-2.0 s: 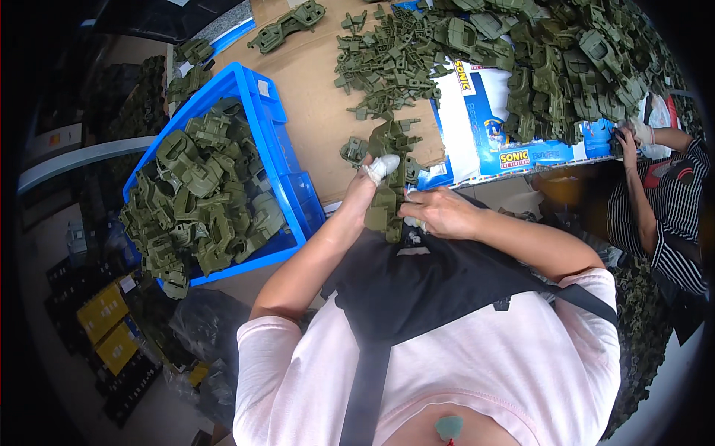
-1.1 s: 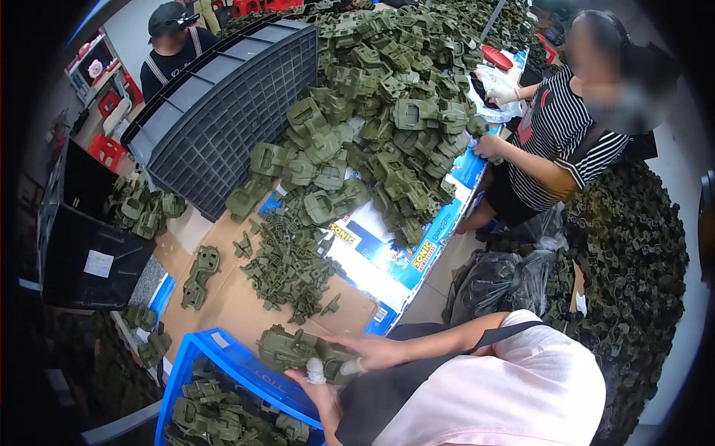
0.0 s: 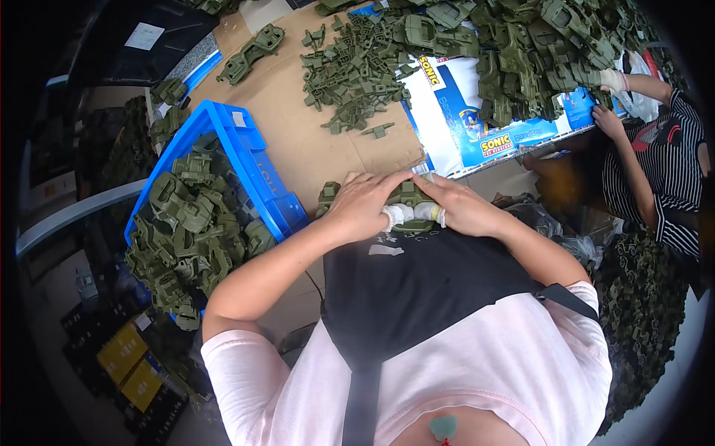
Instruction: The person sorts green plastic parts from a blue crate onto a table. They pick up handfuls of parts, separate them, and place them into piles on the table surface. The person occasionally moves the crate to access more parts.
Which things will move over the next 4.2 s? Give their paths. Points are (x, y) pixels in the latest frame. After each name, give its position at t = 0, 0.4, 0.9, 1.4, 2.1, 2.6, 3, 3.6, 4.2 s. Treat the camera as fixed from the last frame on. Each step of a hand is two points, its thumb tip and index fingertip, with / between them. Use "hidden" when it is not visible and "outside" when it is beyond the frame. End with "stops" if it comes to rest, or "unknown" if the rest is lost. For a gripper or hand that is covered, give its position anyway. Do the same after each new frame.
green plastic toy car body: (380, 203) (392, 189) (384, 191) (383, 163) (408, 166) hidden hidden hidden hidden
green plastic toy car body: hidden hidden hidden hidden hidden hidden (157, 285) (131, 253) (334, 145)
left hand: (379, 212)/(406, 173) (370, 218)/(346, 138) (371, 221)/(360, 171) (368, 186)/(325, 121) (373, 199)/(354, 148) (287, 167)/(259, 143) (172, 296)/(153, 304) (166, 281)/(124, 273) (350, 188)/(286, 152)
right hand: (433, 210)/(415, 177) (441, 198)/(432, 166) (383, 222)/(355, 168) (401, 154)/(391, 90) (456, 186)/(455, 135) unknown

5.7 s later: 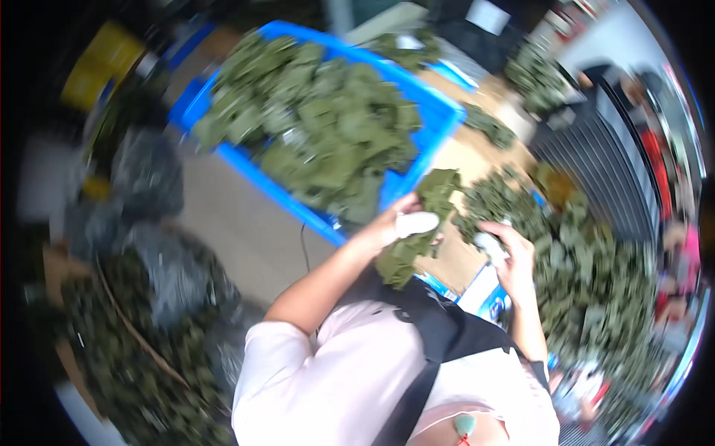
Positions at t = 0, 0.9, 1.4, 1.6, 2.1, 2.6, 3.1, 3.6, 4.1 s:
green plastic toy car body: (419, 226) (472, 219) (436, 179) (458, 187) (487, 172) (499, 183) (488, 183) (467, 145) (457, 135)
green plastic toy car chassis: hidden (470, 214) (470, 214) (470, 214) hidden hidden hidden (423, 243) (486, 200)
small green plastic insert: hidden hidden hidden (526, 178) (520, 220) (511, 206) (495, 204) hidden hidden
left hand: (430, 219)/(440, 205) (479, 233)/(479, 216) (441, 161)/(439, 158) (464, 168)/(462, 169) (494, 154)/(492, 169) (506, 169)/(504, 175) (496, 166)/(491, 171) (468, 126)/(470, 138) (463, 127)/(451, 114)
right hand: (486, 244)/(484, 227) (500, 233)/(499, 214) (473, 229)/(478, 217) (524, 184)/(525, 175) (525, 219)/(521, 214) (514, 225)/(508, 206) (499, 225)/(493, 208) (415, 259)/(425, 224) (470, 236)/(487, 210)

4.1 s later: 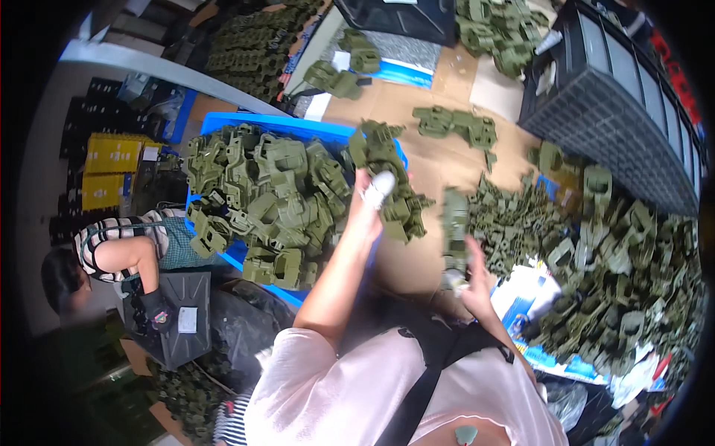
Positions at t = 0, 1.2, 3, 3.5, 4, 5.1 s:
green plastic toy car body: (388, 181) hidden (327, 314) (259, 309) (233, 272) (207, 235)
left hand: (385, 174)/(379, 151) (488, 260)/(498, 217) (316, 298)/(347, 287) (262, 311)/(303, 295) (224, 271)/(246, 256) (205, 232)/(223, 209)
right hand: (448, 276)/(466, 238) (491, 267)/(500, 225) (332, 328)/(353, 295) (288, 311)/(302, 309) (236, 288)/(241, 265) (220, 244)/(227, 228)

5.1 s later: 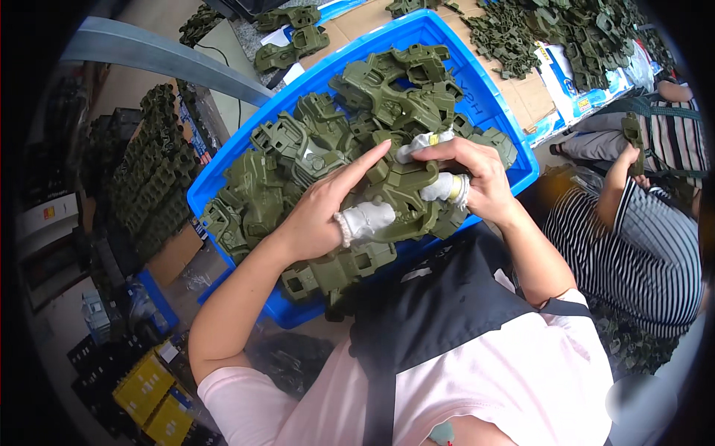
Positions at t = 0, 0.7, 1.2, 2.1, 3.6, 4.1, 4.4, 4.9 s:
green plastic toy car body: (391, 212) (461, 241) (562, 214) (592, 155) (573, 122) (566, 119) (566, 117) (557, 117)
left hand: (385, 213)/(388, 142) (469, 234)/(480, 182) (557, 222)/(559, 190) (584, 148)/(592, 124) (576, 125)/(580, 105) (574, 115)/(565, 105) (580, 119)/(568, 103) (559, 125)/(551, 114)
right hand: (427, 188)/(418, 155) (512, 228)/(511, 200) (573, 223)/(572, 192) (601, 162)/(589, 142) (591, 137)/(578, 110) (586, 119)/(582, 104) (589, 122)/(585, 107) (574, 112)/(559, 103)

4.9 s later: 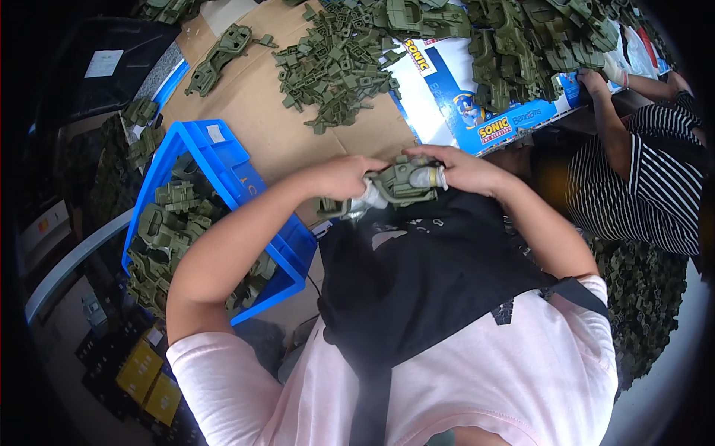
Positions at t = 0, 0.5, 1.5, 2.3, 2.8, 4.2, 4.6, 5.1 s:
green plastic toy car body: (385, 187) (387, 196) (385, 196) (378, 184) (392, 208) (379, 169) (383, 180) (378, 130)
left hand: (376, 206)/(389, 174) (399, 196)/(397, 180) (396, 191)/(410, 160) (380, 135)/(400, 149) (396, 161)/(405, 172) (363, 197)/(337, 126) (376, 204)/(372, 151) (387, 166)/(318, 82)
right hand: (418, 178)/(405, 156) (418, 188)/(405, 171) (426, 185)/(412, 167) (433, 143)/(425, 125) (449, 160)/(416, 141) (442, 178)/(435, 120) (402, 198)/(366, 133) (401, 148)/(400, 61)

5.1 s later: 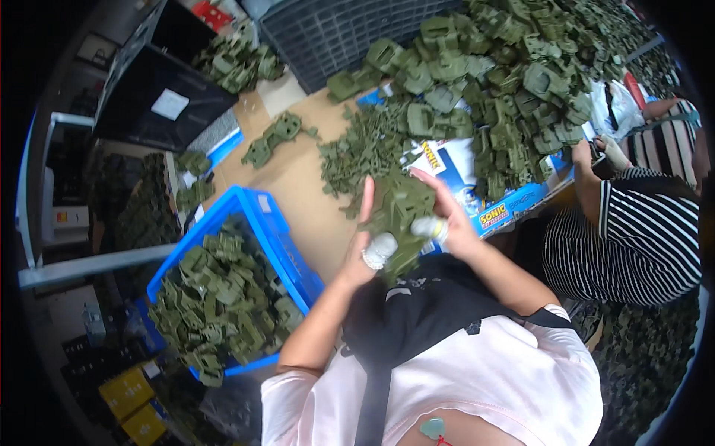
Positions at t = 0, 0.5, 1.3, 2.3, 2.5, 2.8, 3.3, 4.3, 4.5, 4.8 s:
green plastic toy car body: (398, 219) (396, 220) (566, 15) hidden hidden hidden hidden hidden hidden hidden
green plastic toy car body: hidden hidden hidden (194, 256) (267, 236) (324, 240) (274, 277) (355, 250) (361, 255) (365, 266)
green plastic toy car chassis: hidden hidden hidden hidden hidden hidden (353, 234) (381, 234) stops
left hand: (403, 244)/(359, 180) (361, 272)/(314, 197) (268, 197)/(228, 179) (210, 265)/(166, 259) (251, 254)/(247, 220) (332, 267)/(271, 240) (302, 294)/(255, 269) (359, 239)/(357, 215) (375, 251)/(369, 216) (382, 275)/(377, 242)
right hand: (412, 231)/(414, 169) (431, 227)/(426, 176) (582, 42)/(574, 37) (377, 225)/(353, 208) (305, 249)/(259, 212) (354, 268)/(341, 212) (389, 254)/(366, 223) (403, 219)/(384, 208) (416, 225)/(391, 218) (411, 243)/(390, 238)

